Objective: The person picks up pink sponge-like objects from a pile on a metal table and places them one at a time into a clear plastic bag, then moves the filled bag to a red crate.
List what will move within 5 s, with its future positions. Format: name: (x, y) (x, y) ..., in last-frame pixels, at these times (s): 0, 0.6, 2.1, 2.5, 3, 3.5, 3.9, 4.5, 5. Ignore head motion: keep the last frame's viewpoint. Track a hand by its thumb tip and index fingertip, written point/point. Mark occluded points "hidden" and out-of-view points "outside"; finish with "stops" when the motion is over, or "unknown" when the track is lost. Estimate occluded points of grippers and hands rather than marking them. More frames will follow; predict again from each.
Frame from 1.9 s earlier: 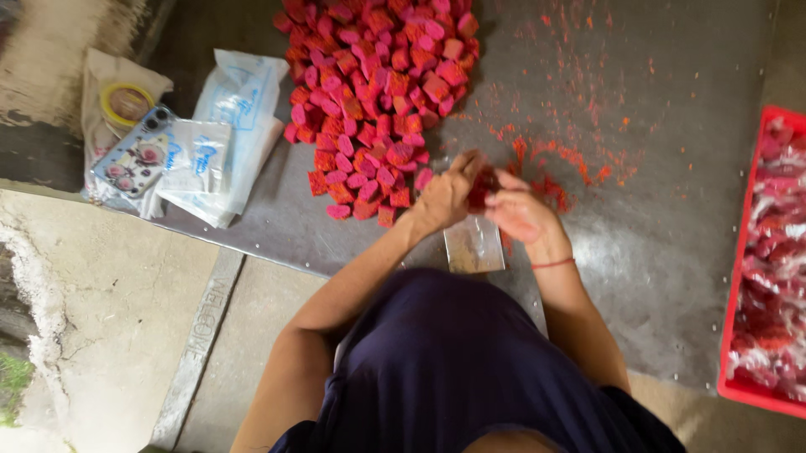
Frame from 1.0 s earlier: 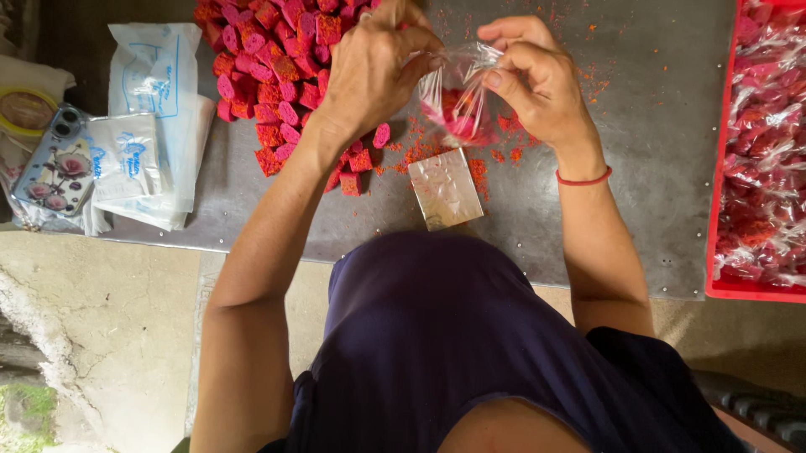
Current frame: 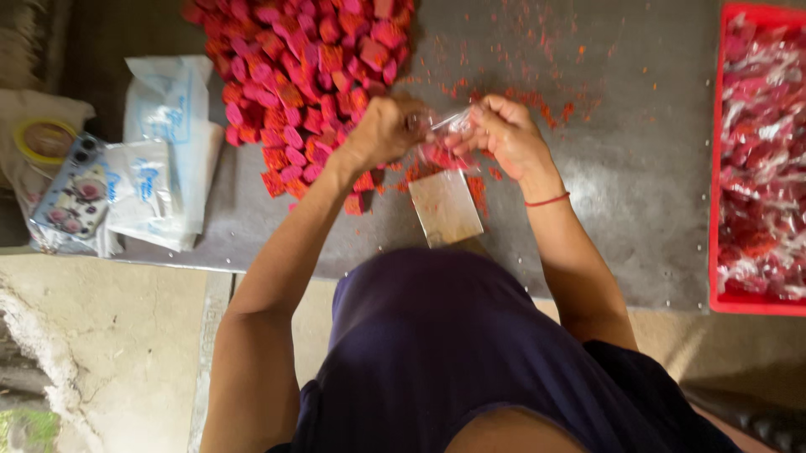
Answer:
clear plastic bag of pink pieces: (446, 141) (428, 75) (474, 152) (668, 200) hidden hidden hidden hidden hidden
stack of small clear bags: (446, 208) (446, 208) (446, 208) (455, 216) (463, 210) (479, 175) (468, 179) (482, 165) (477, 169)
left hand: (432, 133)/(429, 114) (411, 99)/(404, 99) (462, 136)/(464, 135) (445, 199)/(443, 172) (458, 167)/(462, 160) (453, 136)/(460, 125) (439, 127)/(447, 123) (408, 130)/(420, 120) (405, 115)/(403, 95)
right hand: (478, 107)/(476, 119) (464, 109)/(459, 109) (497, 164)/(498, 161) (695, 216)/(699, 211) (569, 151)/(580, 136) (483, 129)/(477, 128) (470, 144)/(468, 147) (519, 122)/(517, 123) (512, 129)/(512, 133)

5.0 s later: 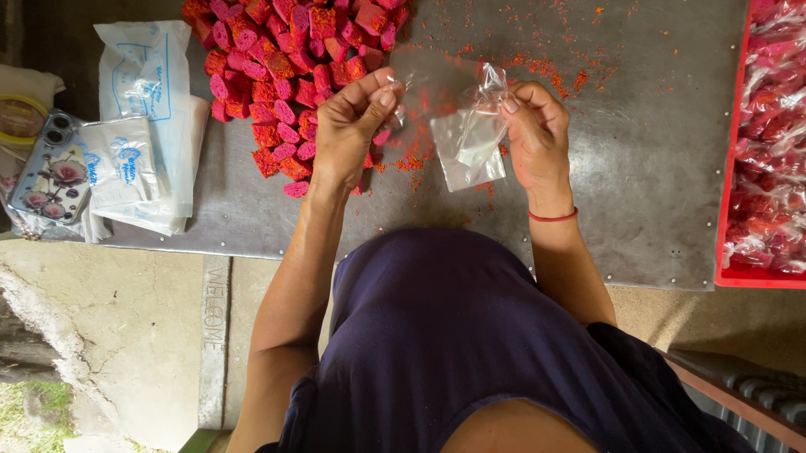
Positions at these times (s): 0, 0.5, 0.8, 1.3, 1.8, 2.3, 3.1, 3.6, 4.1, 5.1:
stack of small clear bags: (470, 145) (463, 152) (456, 152) stops
small clear plastic bag: (435, 86) (416, 88) (374, 97) (320, 123) (270, 156) (305, 68) (348, 55) (351, 82) (330, 108) (271, 76)
handful of pink sponge-like pieces: hidden hidden hidden hidden (396, 52) (474, 54) (432, 56) (435, 61) (419, 78) (402, 71)
left hand: (388, 89)/(386, 64) (446, 127)/(441, 117) (419, 130)/(414, 123) (325, 151)/(329, 141) (305, 165)/(288, 130) (346, 102)/(334, 57) (412, 85)/(392, 34) (416, 101)/(391, 36) (398, 106)/(409, 76) (309, 98)/(289, 59)
right hand: (507, 101)/(507, 106) (465, 112)/(465, 115) (432, 125)/(438, 118) (389, 114)/(384, 89) (394, 76)/(387, 35) (473, 52)/(476, 31) (426, 56)/(427, 25) (427, 62)/(423, 45) (436, 69)/(429, 57) (407, 54)/(388, 49)

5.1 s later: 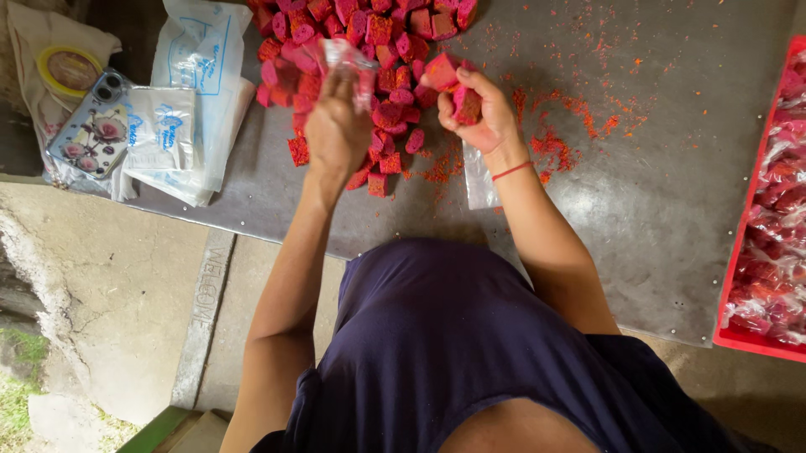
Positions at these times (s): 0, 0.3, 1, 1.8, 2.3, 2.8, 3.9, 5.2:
stack of small clear bags: (482, 176) (482, 176) (482, 176) (482, 176) (482, 176) (482, 176) (482, 176) (511, 161)
small clear plastic bag: (330, 73) (357, 95) (402, 78) (427, 80) (436, 115) (470, 130) (505, 175) hidden
handful of pink sponge-like pieces: (452, 88) (435, 102) (399, 84) (422, 100) (433, 132) (467, 136) (504, 179) hidden
left hand: (360, 100)/(350, 61) (410, 118)/(396, 63) (393, 77)/(404, 37) (436, 72)/outside (429, 105)/(433, 50) (440, 94)/(443, 90) (500, 146)/(504, 143) (507, 114)/(509, 113)
right hand: (461, 72)/(442, 65) (427, 86)/(414, 72) (434, 112)/(424, 97) (435, 50)/(437, 32) (463, 100)/(460, 110) (499, 100)/(496, 94) (520, 159)/(522, 152) (547, 124)/(546, 126)

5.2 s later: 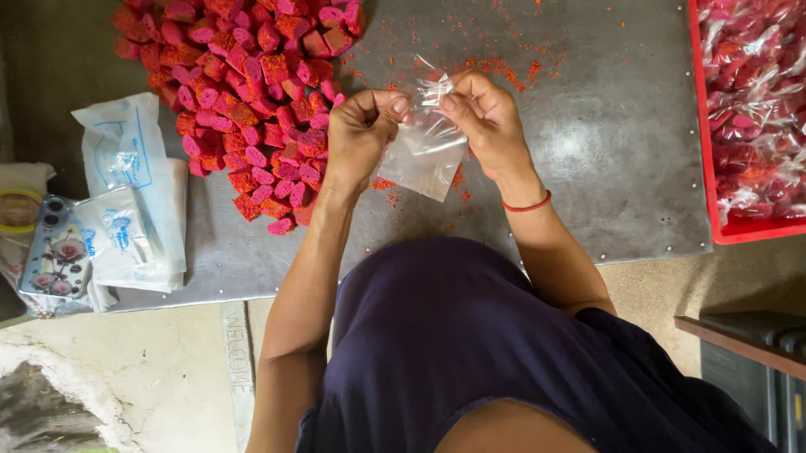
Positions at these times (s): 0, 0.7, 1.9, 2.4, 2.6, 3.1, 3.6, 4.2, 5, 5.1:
stack of small clear bags: (424, 148) (420, 154) (404, 173) (407, 165) (408, 155) stops
small clear plastic bag: hidden hidden hidden (362, 203) (387, 217) (279, 174) (259, 160) (267, 150) (334, 104) (330, 77)
handful of pink sponge-like pieces: hidden hidden hidden hidden hidden hidden hidden (346, 98) (343, 97) (328, 76)
left hand: (405, 104)/(409, 102) (404, 127)/(407, 130) (376, 140)/(373, 132) (352, 160)/(342, 151) (367, 173)/(363, 171) (259, 194)/(260, 183) (274, 184)/(253, 160) (274, 170)/(246, 137) (345, 106)/(320, 55) (336, 99)/(312, 34)
right hand: (445, 99)/(447, 101) (425, 108)/(436, 101) (384, 155)/(387, 140) (395, 140)/(395, 133) (371, 188)/(372, 177) (355, 116)/(316, 100) (354, 128)/(324, 110) (346, 94)/(337, 74) (363, 94)/(337, 72) (372, 75)/(337, 39)

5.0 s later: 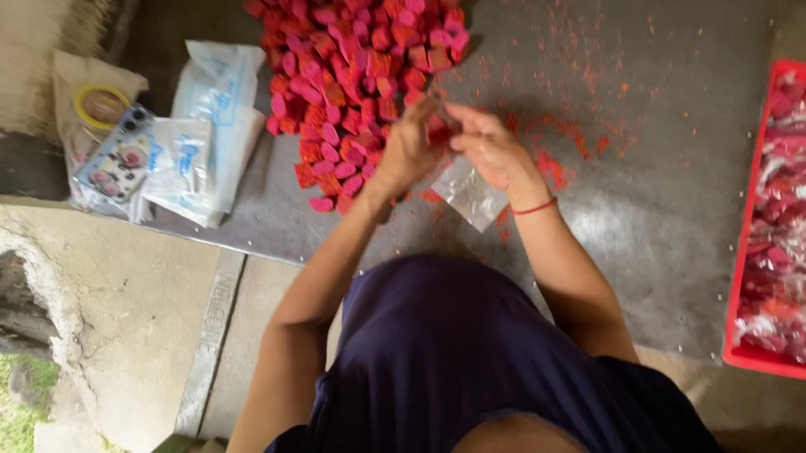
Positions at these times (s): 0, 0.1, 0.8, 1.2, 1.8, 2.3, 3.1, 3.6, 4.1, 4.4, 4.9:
stack of small clear bags: (471, 193) (471, 193) (471, 193) (471, 193) (471, 193) (471, 193) (482, 206) (535, 194) (510, 181) (491, 187) (478, 197)
small clear plastic bag: (431, 132) (441, 110) (461, 129) (459, 71) (494, 160) (513, 164) hidden hidden hidden hidden hidden
handful of pink sponge-like pieces: (441, 130) (439, 108) (455, 137) (460, 67) (495, 165) (511, 166) hidden hidden hidden hidden hidden
small clear plastic bag: hidden hidden hidden hidden hidden hidden hidden hidden hidden (477, 148) (348, 121)
left hand: (438, 138)/(439, 89) (438, 129)/(441, 71) (446, 115)/(445, 100) (439, 105)/(436, 108) (484, 132)/(487, 121) (512, 142)/(515, 139) (456, 187)/(457, 174) (519, 151)/(531, 131) (493, 138)/(493, 147) (481, 156)/(478, 160) (310, 124)/(297, 117)
right hand: (460, 133)/(444, 108) (477, 121)/(461, 82) (496, 111)/(494, 118) (487, 130)/(486, 125) (499, 120)/(490, 116) (522, 145)/(526, 133) (743, 179)/(750, 188) (532, 153)/(524, 148) (528, 143)/(531, 152) (506, 145)/(522, 135) (427, 151)/(425, 121)

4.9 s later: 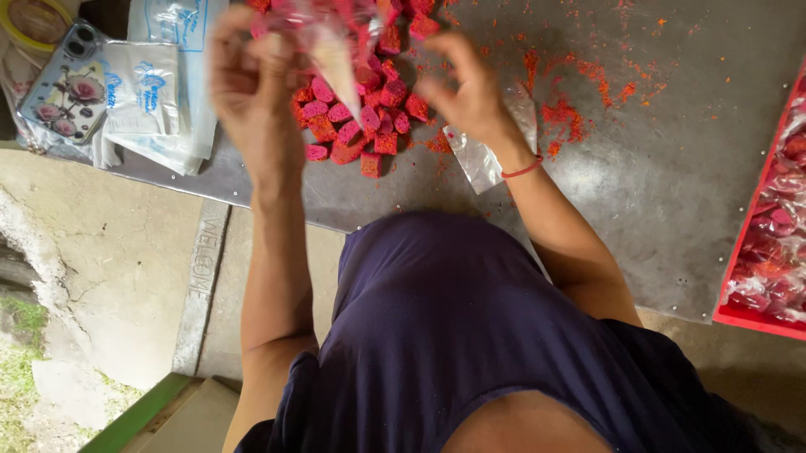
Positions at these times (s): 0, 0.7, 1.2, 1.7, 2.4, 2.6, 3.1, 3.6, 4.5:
small clear plastic bag: (330, 50) (329, 71) (315, 73) (317, 73) (387, 31) (402, 31) (401, 24) (402, 44) (477, 74)
handful of pink sponge-like pieces: hidden hidden hidden hidden (457, 75) (476, 78) (469, 76) (465, 94) (483, 102)
left hand: (282, 53)/(265, 44) (308, 98)/(321, 76) (304, 92)/(303, 66) (313, 92)/(305, 61) (410, 75)/(419, 11) (437, 82)/(443, 19) (430, 65)/(435, 26) (433, 84)/(438, 37) (467, 70)/(470, 7)
right hand: (424, 90)/(423, 52) (417, 102)/(403, 66) (418, 96)/(379, 77) (425, 105)/(408, 68) (468, 52)/(450, 27) (478, 50)/(455, 39) (471, 39)/(447, 44) (462, 51)/(447, 60) (496, 93)/(501, 82)

